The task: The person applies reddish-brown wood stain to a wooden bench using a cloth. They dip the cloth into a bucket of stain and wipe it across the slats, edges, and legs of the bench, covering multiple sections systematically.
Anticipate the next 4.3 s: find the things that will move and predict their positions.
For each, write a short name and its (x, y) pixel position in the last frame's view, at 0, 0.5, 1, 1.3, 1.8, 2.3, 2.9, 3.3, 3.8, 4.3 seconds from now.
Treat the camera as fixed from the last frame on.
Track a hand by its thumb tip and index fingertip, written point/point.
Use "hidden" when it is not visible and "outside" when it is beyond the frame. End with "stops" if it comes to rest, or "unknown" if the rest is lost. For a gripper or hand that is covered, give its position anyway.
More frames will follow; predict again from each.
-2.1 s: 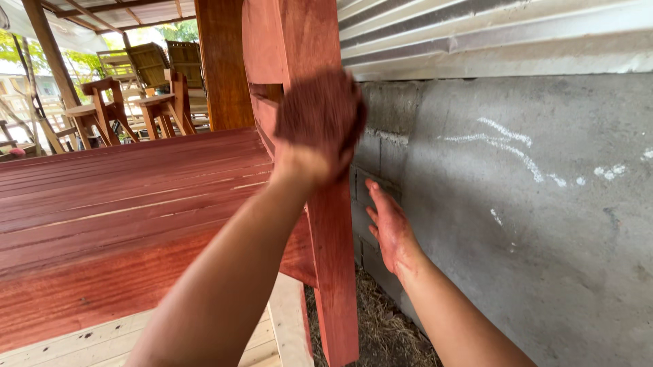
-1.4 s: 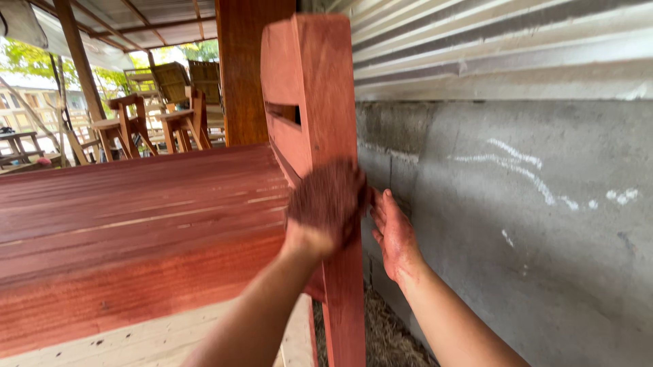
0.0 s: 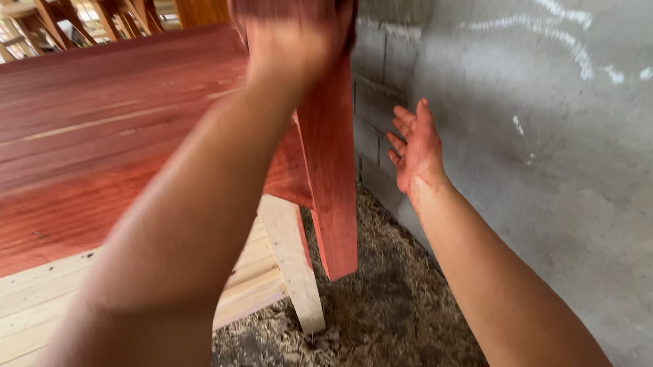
reddish-brown staining cloth: (328, 208) (334, 265) (316, 139) (329, 205) (342, 288) (321, 96) (348, 274) (347, 258) (345, 164) outside
right hand: (426, 103)/(397, 107) (419, 161)/(395, 164) (421, 181)/(398, 182) (417, 193)/(396, 194) (429, 224)/(409, 224) (408, 193)/(387, 195) (428, 214)/(407, 214) (422, 213)/(402, 215) (404, 109)/(377, 126) outside/(386, 23)

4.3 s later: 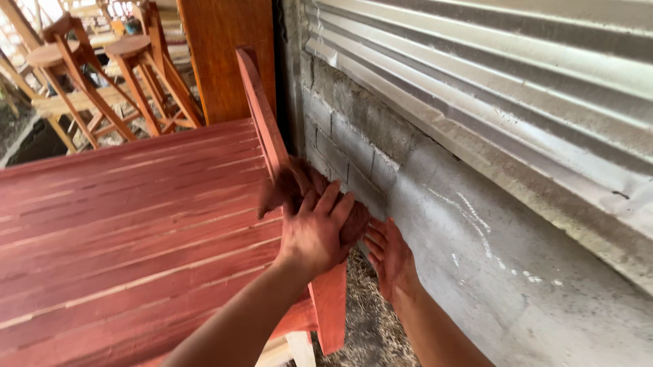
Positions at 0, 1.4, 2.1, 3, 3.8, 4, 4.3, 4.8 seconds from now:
reddish-brown staining cloth: (316, 199) (284, 118) (278, 99) (291, 132) (317, 193) (328, 238) (317, 209) (276, 132)
left hand: (350, 236)/(351, 191) (281, 88)/(267, 83) (282, 86)/(278, 78) (282, 116)/(280, 106) (309, 184)/(295, 168) (325, 236)/(311, 207) (308, 193)/(296, 182) (265, 109)/(277, 111)
right hand: (391, 220)/(370, 220) (305, 122)/(305, 137) (327, 120)/(317, 136) (315, 150)/(324, 159) (322, 140)/(322, 149) (315, 141)/(312, 150) (307, 153)/(317, 151) (312, 176)/(324, 163)

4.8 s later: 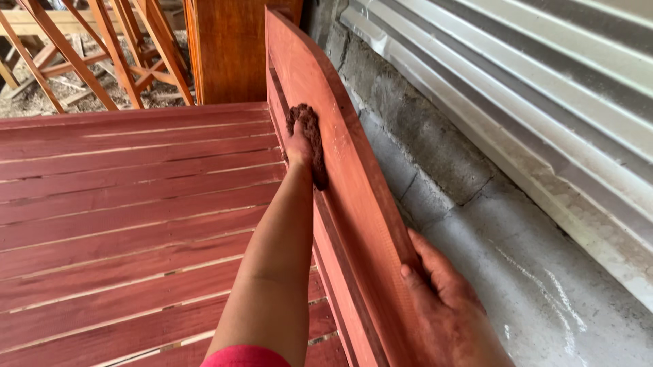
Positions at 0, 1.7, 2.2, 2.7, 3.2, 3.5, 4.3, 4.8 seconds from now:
reddish-brown staining cloth: (308, 138) (324, 156) (358, 306) (351, 300) (306, 190) (304, 192) (354, 294) outside
left hand: (299, 108)/(311, 108) (314, 137)/(304, 135) (361, 305)/(348, 277) (371, 305)/(366, 300) (328, 175)/(321, 166) (329, 187)/(323, 174) (369, 305)/(376, 298) (366, 353)/(357, 345)
right hand: (403, 262)/(407, 228) (393, 245)/(401, 215) (384, 223)/(394, 190) (390, 233)/(401, 195) (386, 289)/(423, 251) (391, 293)/(426, 256) (405, 300)/(438, 225) (402, 278)/(433, 223)

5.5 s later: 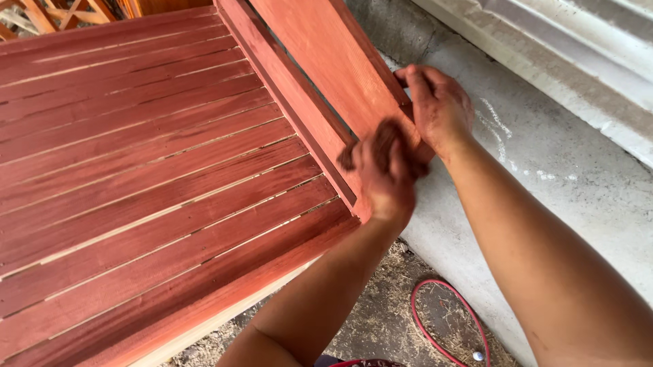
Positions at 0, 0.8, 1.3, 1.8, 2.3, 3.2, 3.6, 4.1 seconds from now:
reddish-brown staining cloth: (384, 151) (381, 167) (383, 148) (384, 149) (377, 172) (382, 181) (382, 226) (381, 202)
left hand: (395, 148)/(380, 135) (403, 161)/(397, 142) (412, 153)/(407, 133) (409, 160)/(403, 139) (398, 163)/(393, 146) (385, 175)/(375, 159) (366, 198)/(366, 199) (377, 185)/(371, 177)
right hand: (414, 65)/(404, 72) (414, 68)/(403, 72) (420, 65)/(405, 71) (424, 67)/(407, 75) stops

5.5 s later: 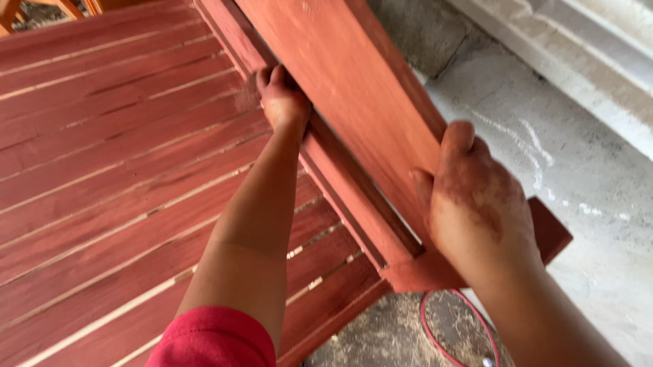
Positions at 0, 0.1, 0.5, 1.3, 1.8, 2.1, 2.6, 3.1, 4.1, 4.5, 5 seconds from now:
reddish-brown staining cloth: (265, 92) (279, 104) (381, 231) (306, 145) (374, 239) (329, 186) (306, 163) (351, 233) (304, 192) (334, 242) (303, 242)
left hand: (296, 80)/(287, 68) (312, 100)/(305, 84) (409, 239)/(390, 215) (289, 115)/(279, 107) (367, 219)/(360, 210) (323, 177)/(315, 162) (284, 126)/(291, 118) (369, 248)/(369, 231) (319, 197)/(319, 187) (364, 257)/(369, 244) (290, 203)/(289, 198)
right hand: (417, 169)/(455, 149) (418, 166)/(456, 143) (414, 154)/(455, 128) (417, 169)/(457, 147) (414, 155)/(456, 125) (415, 170)/(452, 148) (419, 178)/(455, 159) (414, 162)/(453, 138) (415, 182)/(454, 163) (405, 161)/(431, 131) (407, 294)/(405, 289)

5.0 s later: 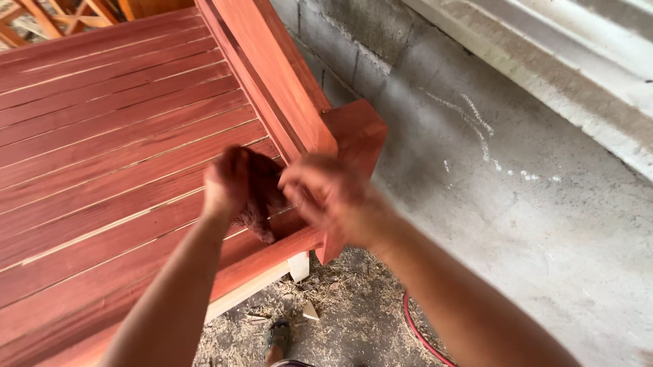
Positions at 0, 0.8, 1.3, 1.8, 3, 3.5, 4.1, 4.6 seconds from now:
reddish-brown staining cloth: (257, 191) (355, 269) (380, 132) (334, 218) (327, 245) (323, 238) (326, 265) (327, 237)
left hand: (245, 155)/(247, 154) (351, 242)/(355, 228) (279, 192)/(269, 176) (275, 218)/(271, 210) (305, 291)/(299, 279) (306, 278)/(312, 279) (308, 293)/(311, 294) (317, 276)/(322, 277)
right hand: (286, 188)/(287, 186) (353, 246)/(343, 235) (407, 111)/(369, 103) (341, 201)/(329, 194) (327, 225)/(318, 222) (324, 231)/(310, 228) (323, 248)/(319, 248) (332, 228)/(322, 226)

